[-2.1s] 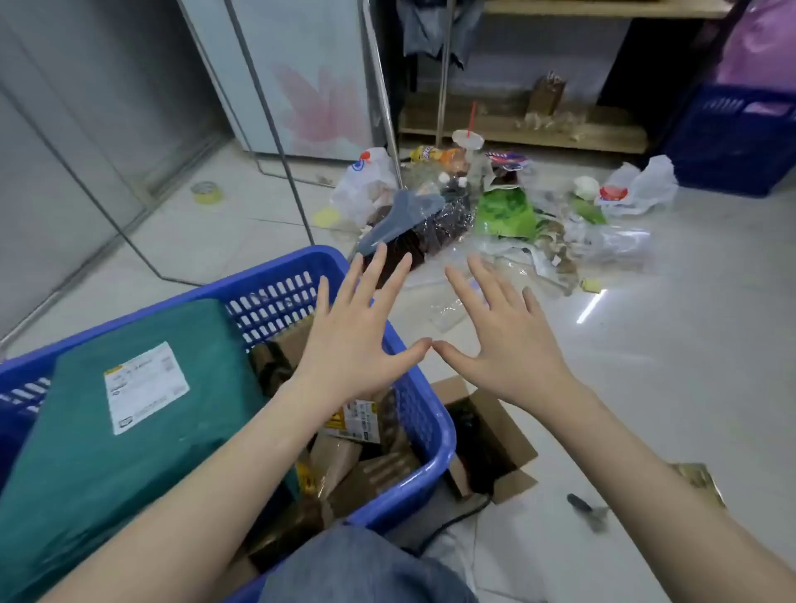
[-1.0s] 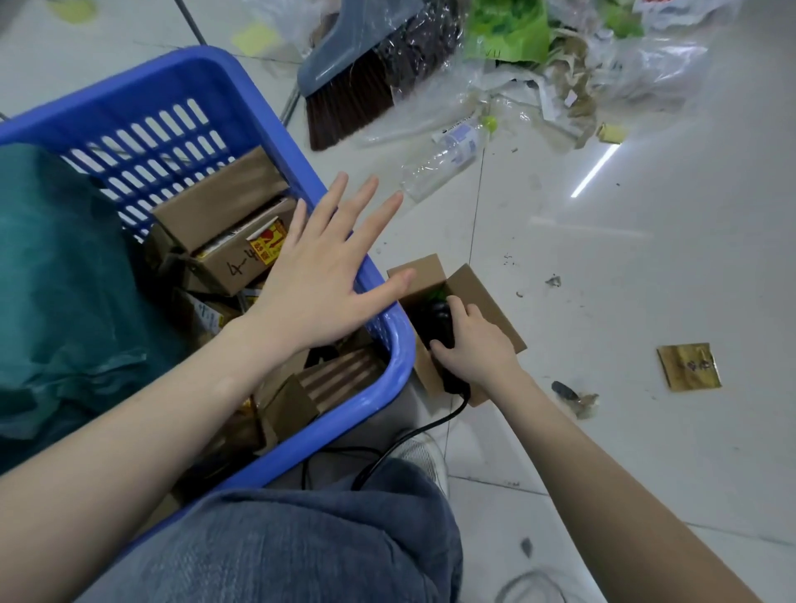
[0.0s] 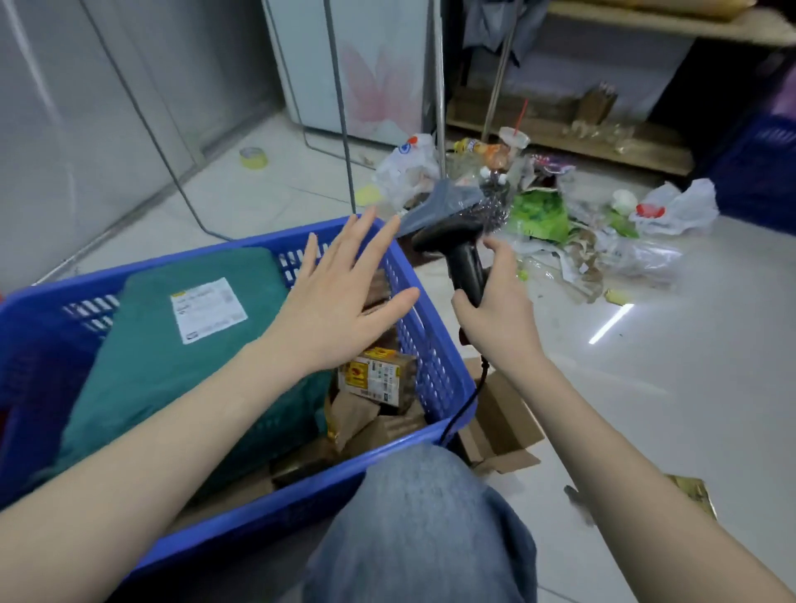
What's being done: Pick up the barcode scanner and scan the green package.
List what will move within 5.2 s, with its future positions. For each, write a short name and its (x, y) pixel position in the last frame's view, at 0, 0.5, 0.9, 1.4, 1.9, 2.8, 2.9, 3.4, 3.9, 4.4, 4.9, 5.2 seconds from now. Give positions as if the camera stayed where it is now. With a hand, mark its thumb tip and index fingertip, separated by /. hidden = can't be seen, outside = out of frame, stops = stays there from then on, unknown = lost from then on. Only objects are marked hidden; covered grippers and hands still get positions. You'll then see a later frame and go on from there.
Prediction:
black barcode scanner: (461, 257) (138, 261) (173, 299) (207, 298) (215, 299) (217, 371) (196, 360) (189, 351) (183, 345) (218, 337) (249, 309) (287, 310)
large green package: (187, 354) (187, 354) (187, 354) (220, 348) (227, 345) (245, 402) (243, 398) (236, 396) (240, 394) (238, 396) (239, 371) (236, 366)
left hand: (415, 287)/(397, 210) (165, 252)/(125, 169) (111, 285)/(100, 247) (165, 338)/(128, 336) (158, 329)/(168, 345) (179, 414)/(153, 379) (174, 410)/(155, 372) (174, 405)/(157, 369) (169, 408)/(154, 368) (171, 404)/(155, 370) (164, 378)/(153, 390) (163, 372)/(167, 382)
right hand: (457, 288)/(475, 240) (208, 315)/(188, 256) (184, 313)/(196, 313) (213, 317)/(228, 319) (221, 317)/(232, 319) (236, 369)/(242, 383) (221, 357)/(231, 372) (204, 352)/(226, 369) (208, 348)/(225, 364) (231, 355)/(255, 348) (266, 330)/(276, 319) (291, 320)/(306, 315)

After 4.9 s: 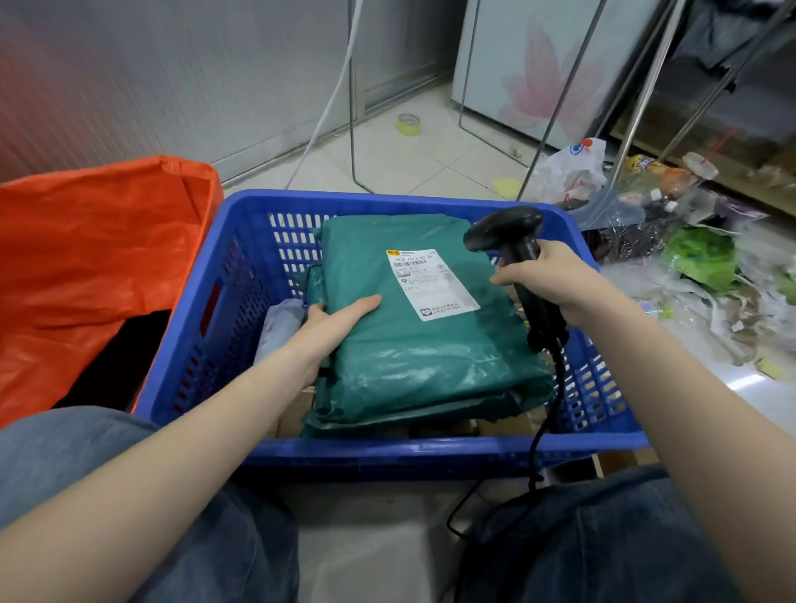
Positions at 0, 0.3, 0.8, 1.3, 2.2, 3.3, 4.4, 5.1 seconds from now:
black barcode scanner: (519, 251) (551, 264) (554, 278) (589, 270) (670, 265) (414, 258) (405, 287) (453, 248)
large green package: (417, 311) (419, 304) (441, 297) (487, 264) (582, 286) (469, 302) stops
left hand: (381, 294)/(344, 303) (383, 289)/(360, 300) (396, 287)/(389, 299) (512, 270)/(435, 227) (600, 317)/(543, 262) (389, 320)/(403, 319) (331, 302)/(339, 243) (390, 246)/(379, 193)
right hand: (489, 279)/(502, 271) (514, 276)/(528, 276) (523, 299)/(528, 278) (544, 282)/(558, 269) (622, 271)/(631, 258) (380, 260)/(390, 276) (375, 295)/(391, 308) (418, 244)/(425, 263)

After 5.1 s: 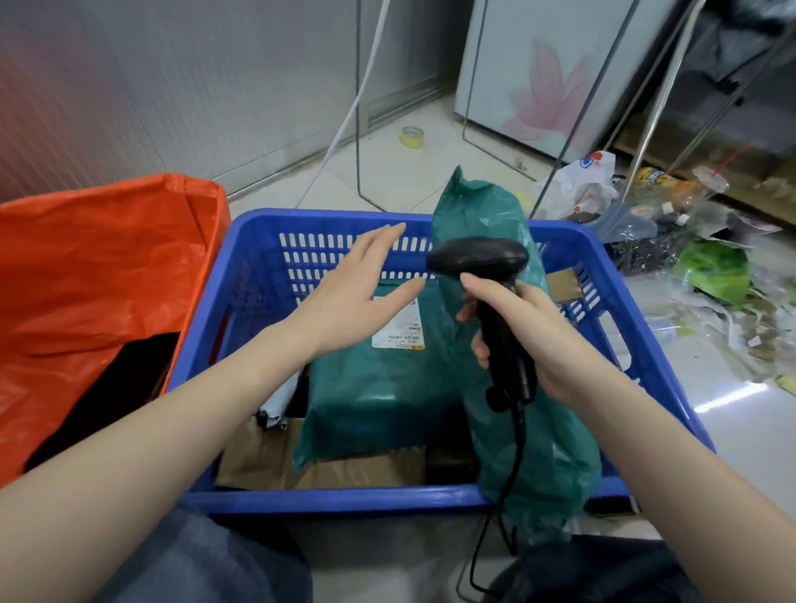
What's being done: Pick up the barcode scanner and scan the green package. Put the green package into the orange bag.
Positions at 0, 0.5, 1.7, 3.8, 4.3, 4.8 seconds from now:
black barcode scanner: (494, 281) (753, 284) (599, 295) hidden hidden hidden
large green package: (510, 354) (528, 349) (462, 218) (8, 265) outside (26, 370)
left hand: (422, 277)/(406, 219) (569, 315)/(493, 238) (473, 215)/(367, 131) unknown
right hand: (456, 277)/(462, 297) (658, 283)/(663, 287) (561, 281)/(557, 294) (143, 198)/(119, 227) (55, 292)/(48, 315) (53, 355)/(99, 345)

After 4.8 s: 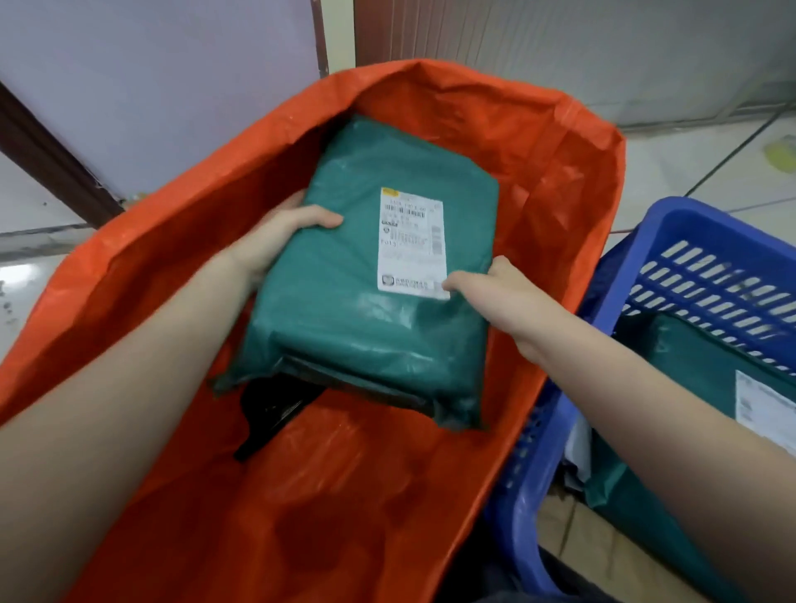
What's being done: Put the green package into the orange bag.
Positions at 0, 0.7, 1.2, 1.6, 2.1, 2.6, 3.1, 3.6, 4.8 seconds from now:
large green package: (379, 267) (398, 370) (407, 371) stops
boxy green package: (696, 435) (696, 435) (696, 435) (696, 435) (667, 444) (705, 447) outside outside (419, 328)
left hand: (342, 233)/(344, 208) (393, 335)/(381, 288) (511, 273)/(493, 183) outside (712, 399)/(653, 400) (728, 402)/(707, 414) outside outside (385, 296)/(390, 280)
right hand: (430, 277)/(442, 275) (457, 297)/(469, 252) (576, 284)/(597, 211) outside outside outside outside outside (506, 303)/(526, 250)

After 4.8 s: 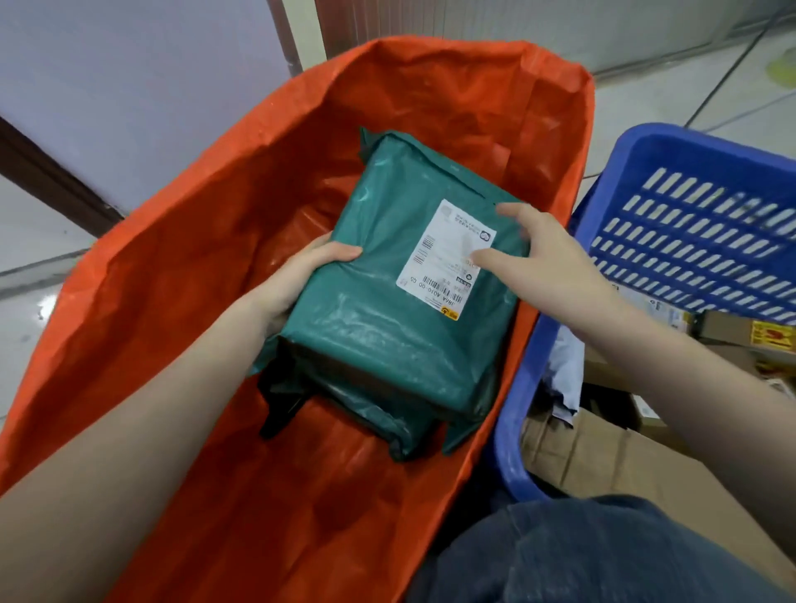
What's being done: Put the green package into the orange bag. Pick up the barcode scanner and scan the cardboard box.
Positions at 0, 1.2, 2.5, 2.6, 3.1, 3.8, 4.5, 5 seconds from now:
boxy green package: (404, 286) (438, 285) stops
long cardboard box: (647, 479) (647, 479) (647, 479) (647, 479) (647, 479) (641, 486) outside outside
left hand: (364, 258)/(371, 245) outside outside outside outside (677, 535)/(687, 428) outside outside
right hand: (475, 246)/(492, 195) outside outside outside outside outside outside outside

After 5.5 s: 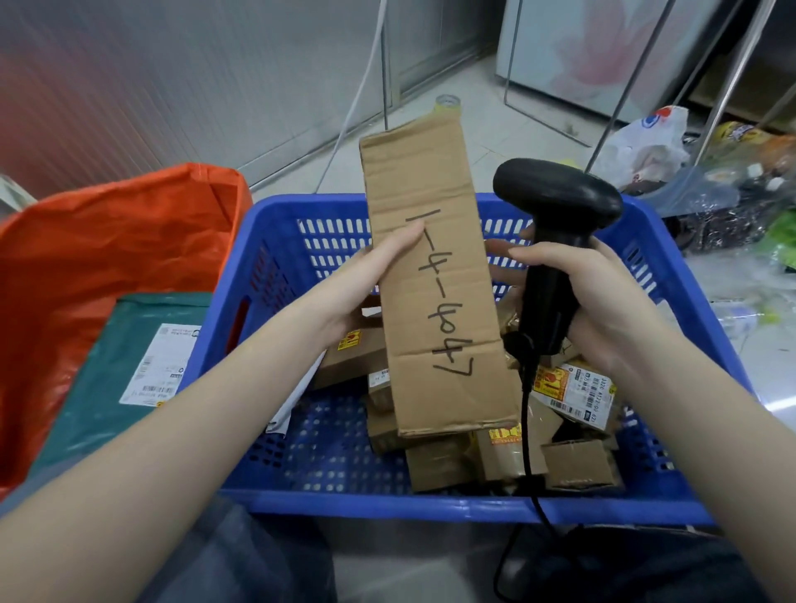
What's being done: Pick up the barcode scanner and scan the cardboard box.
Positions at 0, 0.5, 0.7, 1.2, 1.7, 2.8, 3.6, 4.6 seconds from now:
black barcode scanner: (557, 231) (552, 246) (556, 244) (558, 247) (572, 234) (551, 263) (547, 265) (341, 221)
long cardboard box: (438, 274) (434, 278) (436, 285) (454, 278) (450, 266) (423, 263) (421, 264) (143, 221)
left hand: (431, 225)/(426, 248) (402, 222)/(427, 259) (429, 235)/(429, 265) (442, 242)/(445, 266) (442, 299)/(404, 224) (409, 234)/(404, 227) (411, 230)/(397, 224) (98, 227)/(102, 190)
right hand: (506, 252)/(511, 233) (502, 261)/(507, 249) (504, 260)/(510, 245) (498, 257)/(516, 233) (507, 261)/(547, 210) (500, 280)/(511, 282) (504, 283)/(513, 280) (297, 230)/(301, 227)

